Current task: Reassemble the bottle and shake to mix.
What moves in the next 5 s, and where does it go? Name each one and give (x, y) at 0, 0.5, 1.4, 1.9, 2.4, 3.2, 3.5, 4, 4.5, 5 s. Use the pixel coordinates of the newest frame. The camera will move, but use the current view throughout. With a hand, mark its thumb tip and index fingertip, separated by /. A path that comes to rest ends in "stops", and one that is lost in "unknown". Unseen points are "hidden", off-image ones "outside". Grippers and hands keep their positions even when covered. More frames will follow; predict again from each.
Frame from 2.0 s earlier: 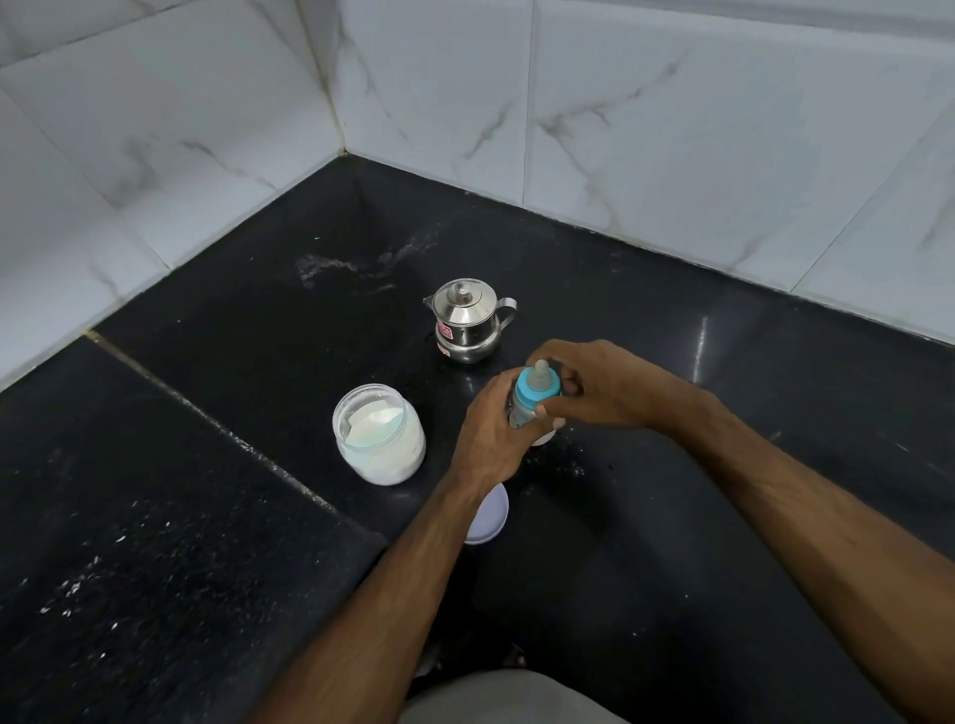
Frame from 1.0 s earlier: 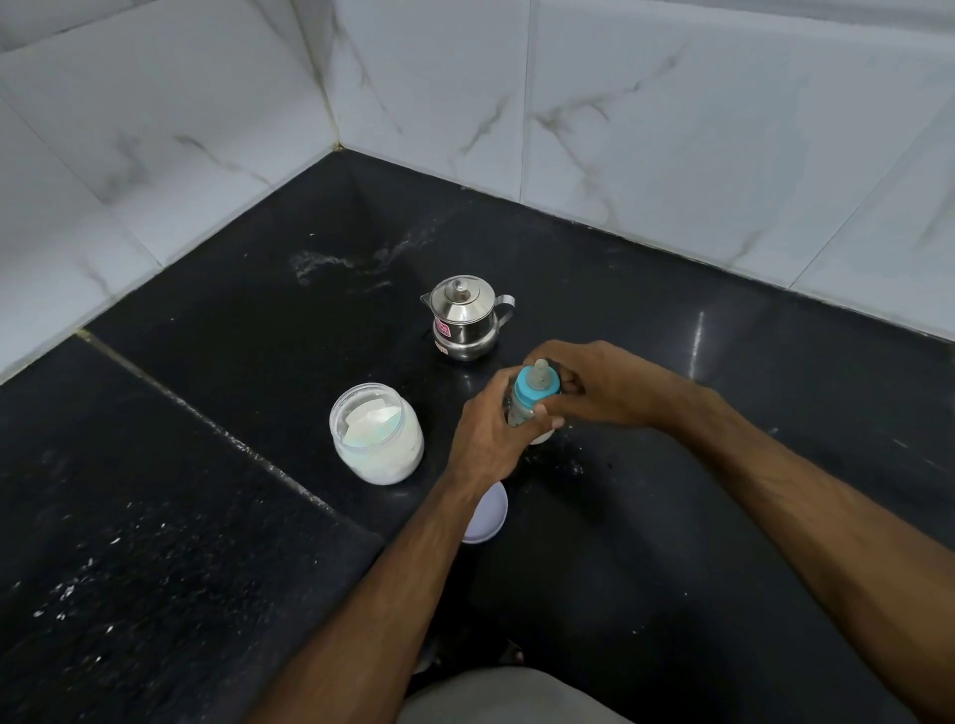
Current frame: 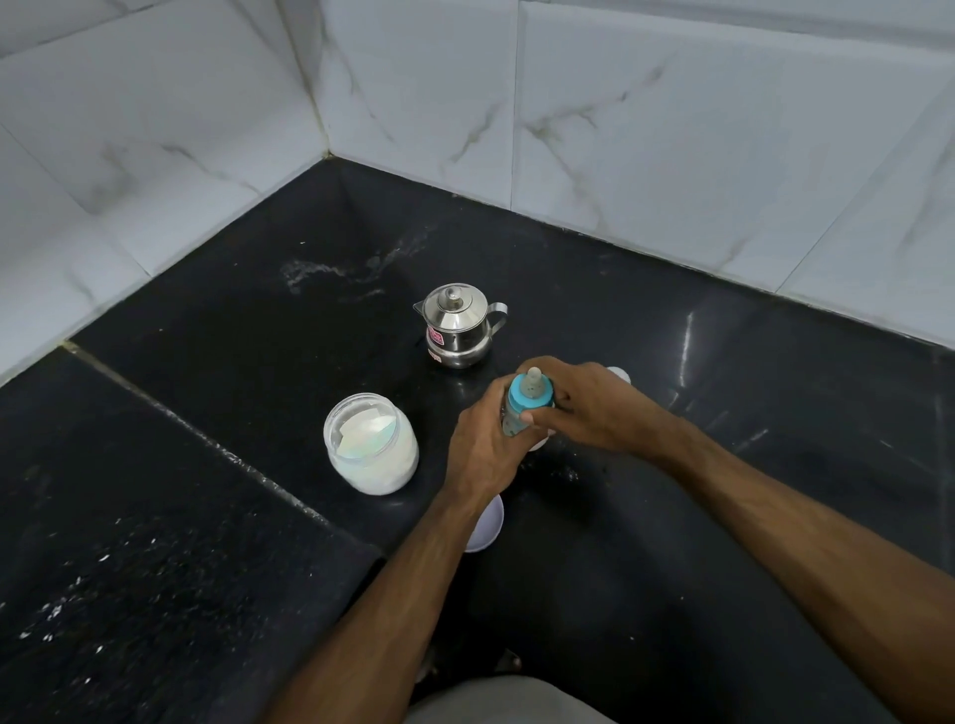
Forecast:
translucent baby bottle: (519, 422) (521, 422) (527, 421) (524, 425) (522, 422) (531, 421) (541, 385) (525, 390) (511, 423) (505, 420)
teal nipple ring: (531, 390) (530, 391) (531, 392) (527, 402) (529, 400) (537, 389) (569, 337) (564, 334) (535, 363) (530, 361)
clear bottle cap: (618, 375) (618, 375) (596, 360) (534, 384) (532, 382) (540, 370) (582, 315) (577, 314) (544, 338) (539, 337)
left hand: (547, 420)/(519, 378) (549, 421)/(521, 379) (554, 426)/(526, 377) (558, 419)/(528, 382) (547, 418)/(523, 379) (497, 453)/(483, 412) (483, 466)/(474, 437) stops
right hand: (523, 414)/(520, 371) (530, 416)/(528, 349) (588, 371)/(601, 325) (534, 404)/(522, 356) (526, 415)/(525, 360) (521, 419)/(539, 337) (549, 362)/(594, 289) (541, 360)/(580, 297) (519, 397)/(548, 315) (522, 388)/(549, 311)

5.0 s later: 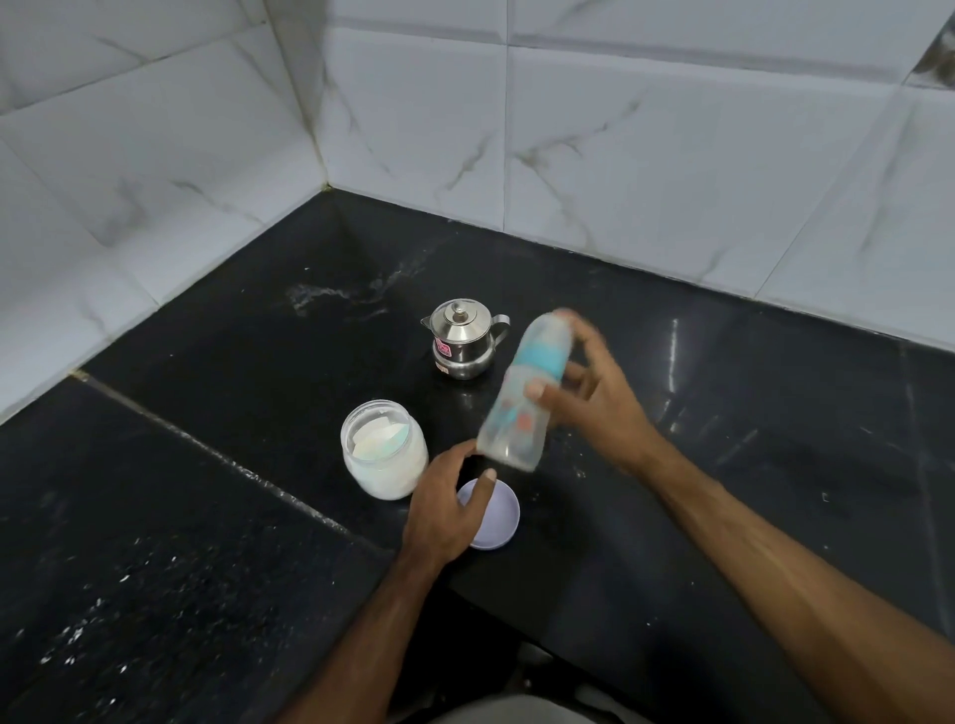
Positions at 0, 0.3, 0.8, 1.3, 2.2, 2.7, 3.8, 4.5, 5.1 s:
translucent baby bottle: (519, 417) (513, 407) (517, 406) (514, 421) (539, 357) (506, 446) (520, 401) (535, 382) (513, 414)
teal nipple ring: (540, 361) (538, 351) (543, 352) (537, 361) (581, 308) (518, 387) (549, 347) (573, 333) (538, 359)
clear bottle cap: (548, 337) (547, 327) (552, 331) (544, 337) (594, 289) (521, 360) (558, 324) (584, 314) (547, 338)
right hand: (535, 385)/(554, 316) (530, 379)/(553, 310) (531, 376)/(555, 315) (531, 390)/(552, 316) (553, 338)/(589, 283) (513, 418)/(524, 333) (537, 370)/(560, 310) (551, 360)/(577, 305) (528, 385)/(550, 322)

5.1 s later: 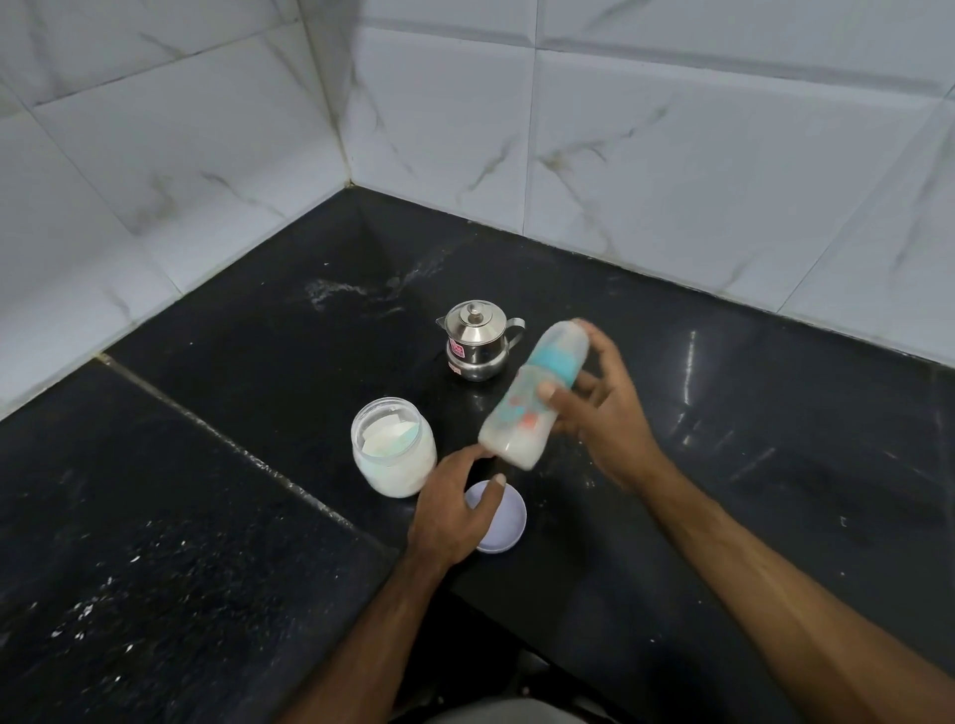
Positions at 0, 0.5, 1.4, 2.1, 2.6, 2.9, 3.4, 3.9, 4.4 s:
translucent baby bottle: (524, 418) (522, 421) (545, 373) (541, 378) (515, 441) (504, 461) (545, 386) (513, 457) (531, 406)
teal nipple ring: (552, 364) (551, 364) (591, 330) (584, 333) (538, 385) (523, 406) (586, 343) (537, 402) (568, 361)
clear bottle cap: (563, 343) (561, 343) (604, 315) (599, 318) (548, 362) (532, 382) (601, 328) (546, 378) (582, 342)
right hand: (541, 390)/(566, 327) (539, 394)/(565, 327) (568, 354)/(598, 309) (562, 360)/(593, 313) (527, 414)/(553, 343) (508, 437)/(532, 360) (569, 364)/(599, 319) (529, 427)/(548, 358) (550, 380)/(582, 330)

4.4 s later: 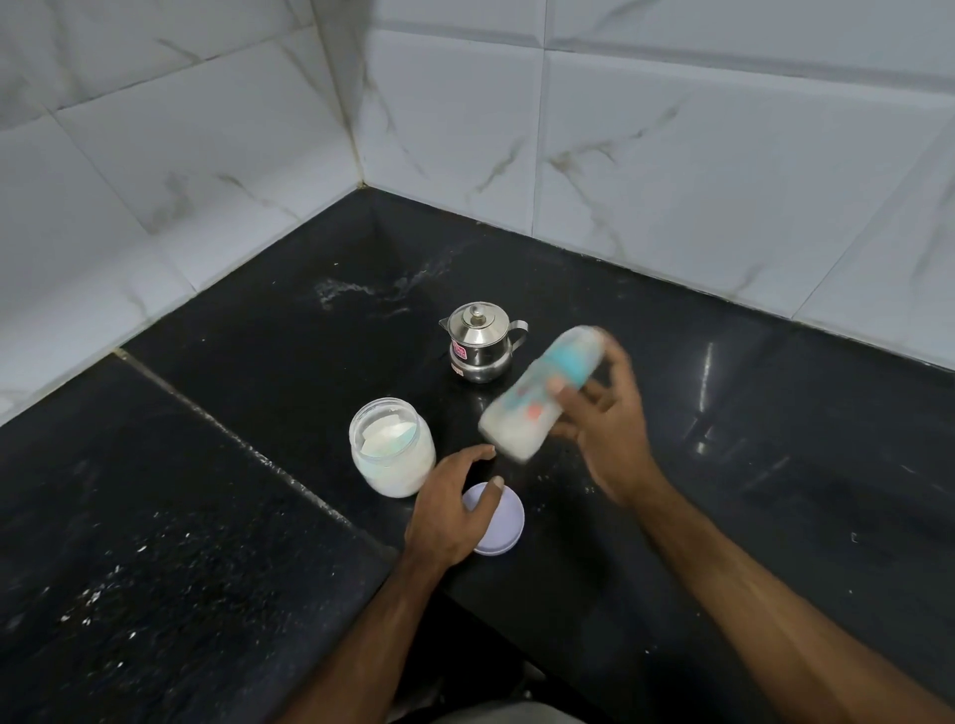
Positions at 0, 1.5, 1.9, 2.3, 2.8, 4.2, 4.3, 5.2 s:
translucent baby bottle: (527, 411) (518, 423) (504, 464) (512, 445) (546, 399) (550, 404) (517, 448) (524, 428)
teal nipple ring: (566, 366) (554, 373) (524, 409) (538, 392) (590, 359) (594, 367) (550, 397) (558, 380)
clear bottle cap: (580, 346) (567, 355) (531, 387) (548, 371) (606, 345) (608, 354) (562, 377) (571, 362)
right hand: (546, 384)/(582, 335) (540, 397)/(569, 341) (514, 437)/(535, 365) (524, 421)/(551, 355) (563, 378)/(598, 337) (570, 381)/(601, 345) (535, 424)/(564, 364) (546, 404)/(571, 351)

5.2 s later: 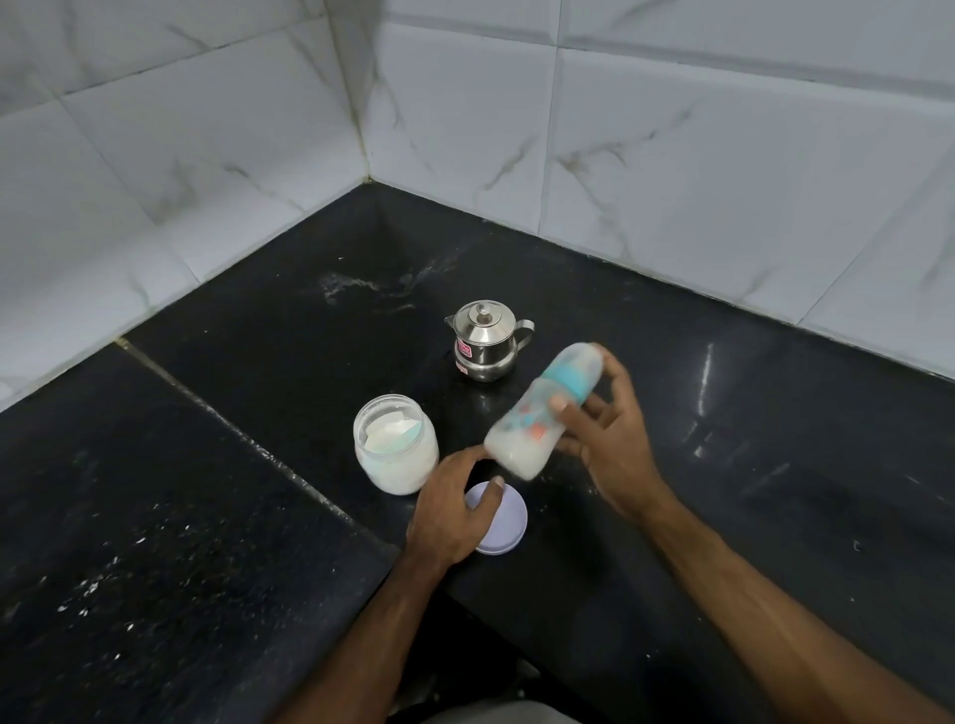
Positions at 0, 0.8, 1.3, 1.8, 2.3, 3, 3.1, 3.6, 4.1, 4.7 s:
translucent baby bottle: (530, 428) (544, 398) (512, 465) (548, 402) (513, 460) (531, 437) (532, 432) (516, 446) (527, 429) (506, 466)
teal nipple ring: (566, 381) (589, 357) (533, 410) (591, 360) (537, 404) (557, 384) (559, 378) (543, 392) (553, 378) (526, 411)
clear bottle cap: (579, 363) (603, 345) (542, 386) (605, 346) (547, 382) (567, 363) (570, 356) (554, 368) (562, 356) (533, 388)
right hand: (553, 404)/(579, 352) (568, 380)/(595, 337) (525, 440)/(542, 364) (571, 382)/(599, 339) (527, 431)/(550, 365) (544, 413)/(566, 347) (549, 411)/(570, 340) (537, 418)/(559, 349) (542, 402)/(566, 340) (520, 440)/(536, 367)

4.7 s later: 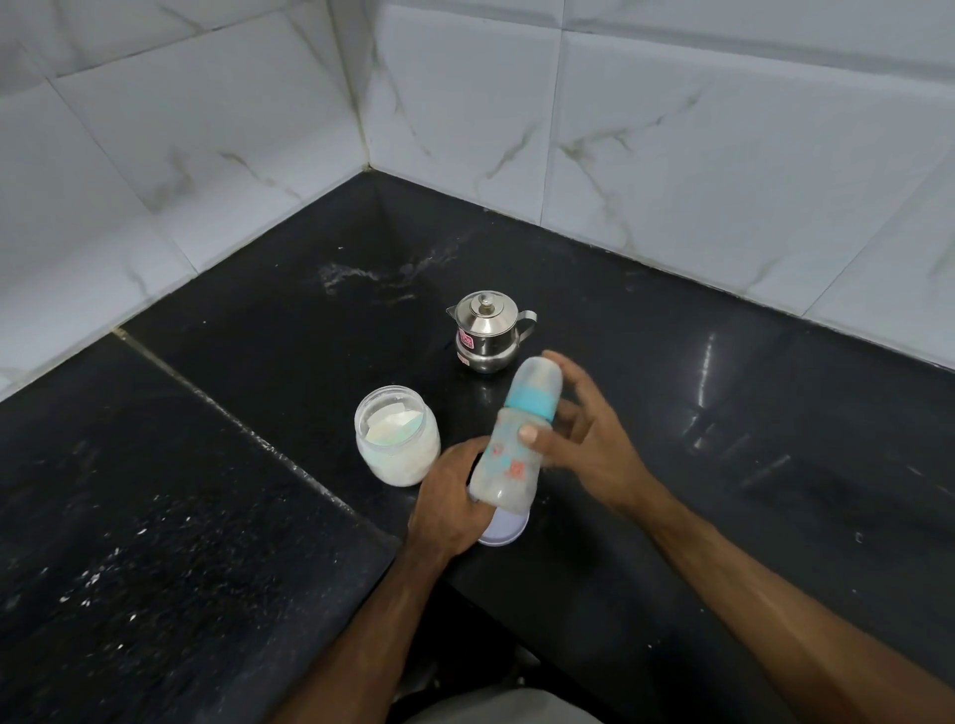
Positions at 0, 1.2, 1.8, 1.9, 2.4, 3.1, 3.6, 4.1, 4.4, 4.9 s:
translucent baby bottle: (509, 458) (547, 386) (521, 444) (548, 385) (502, 467) (509, 472) (543, 394) (510, 451) (522, 429) (528, 427)
teal nipple ring: (530, 403) (590, 342) (544, 388) (590, 340) (517, 409) (524, 415) (586, 349) (534, 393) (551, 375) (555, 374)
clear bottle cap: (537, 379) (605, 327) (554, 364) (603, 325) (523, 382) (530, 389) (599, 333) (544, 371) (563, 354) (566, 353)
right hand: (524, 432)/(540, 359) (575, 361)/(604, 316) (533, 413)/(555, 345) (572, 361)/(597, 317) (513, 438)/(528, 356) (521, 443)/(535, 363) (569, 370)/(599, 324) (528, 419)/(548, 350) (543, 402)/(565, 340) (545, 397)/(567, 337)

